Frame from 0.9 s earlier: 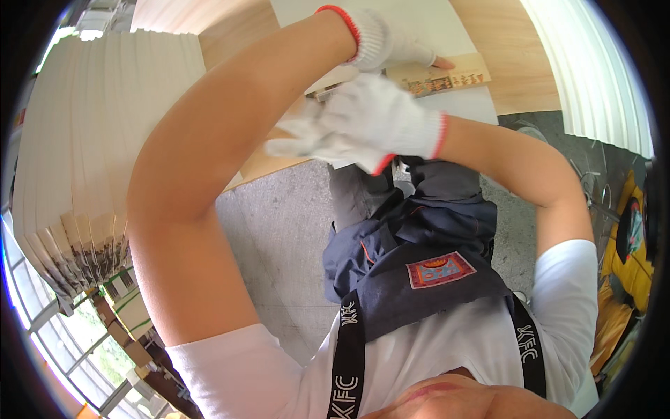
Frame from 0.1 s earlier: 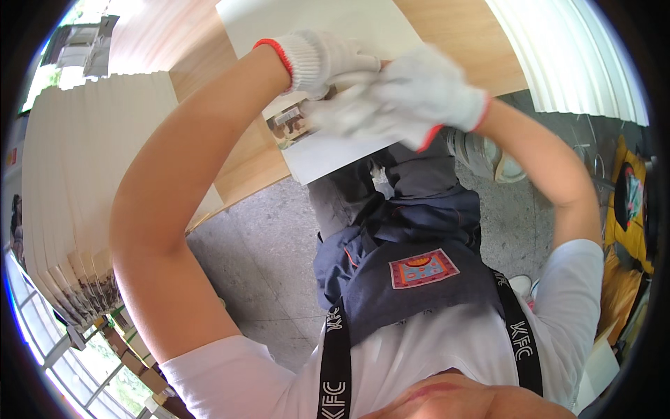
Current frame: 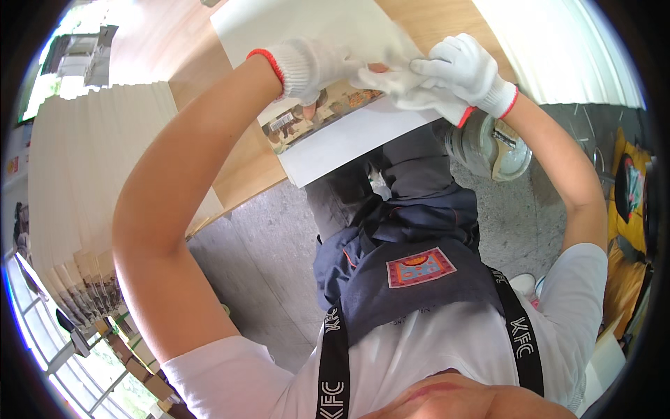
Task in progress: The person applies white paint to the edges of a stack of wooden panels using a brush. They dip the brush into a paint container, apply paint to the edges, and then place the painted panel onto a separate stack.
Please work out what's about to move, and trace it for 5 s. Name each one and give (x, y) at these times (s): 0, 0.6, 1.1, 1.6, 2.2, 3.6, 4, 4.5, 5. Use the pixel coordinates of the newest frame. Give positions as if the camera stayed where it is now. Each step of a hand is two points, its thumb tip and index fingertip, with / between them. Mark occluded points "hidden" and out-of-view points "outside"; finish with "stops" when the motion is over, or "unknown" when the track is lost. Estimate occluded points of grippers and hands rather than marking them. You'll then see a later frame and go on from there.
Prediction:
loose white work glove with red cuff: (414, 92) (457, 27) stops
cream paper block with printed spine strip: (319, 37) (302, 40) (303, 32) (282, 17) hidden (37, 172) stops
left hand: (304, 103)/(364, 71) (343, 145)/(344, 115) (268, 118)/(277, 108) (206, 84)/(214, 71) unknown
right hand: (427, 83)/(420, 71) (411, 76)/(390, 54) (419, 50)/(409, 20) (348, 3)/(336, 11) unknown

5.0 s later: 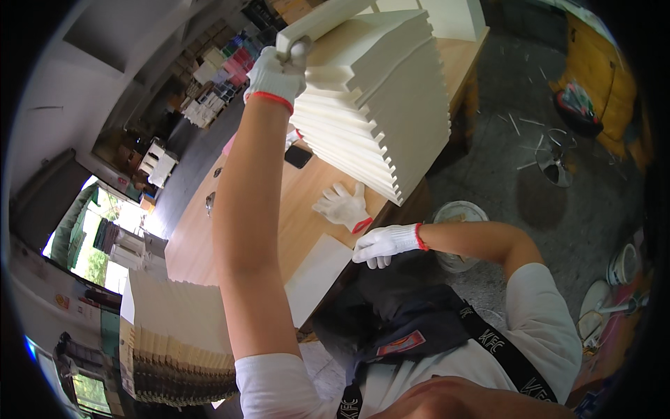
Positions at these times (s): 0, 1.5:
plain cream paper block: (322, 20) (291, 259)
left hand: (276, 43)/(288, 41) (301, 318)/(280, 311)
right hand: (356, 255)/(362, 261) (343, 247)/(336, 223)

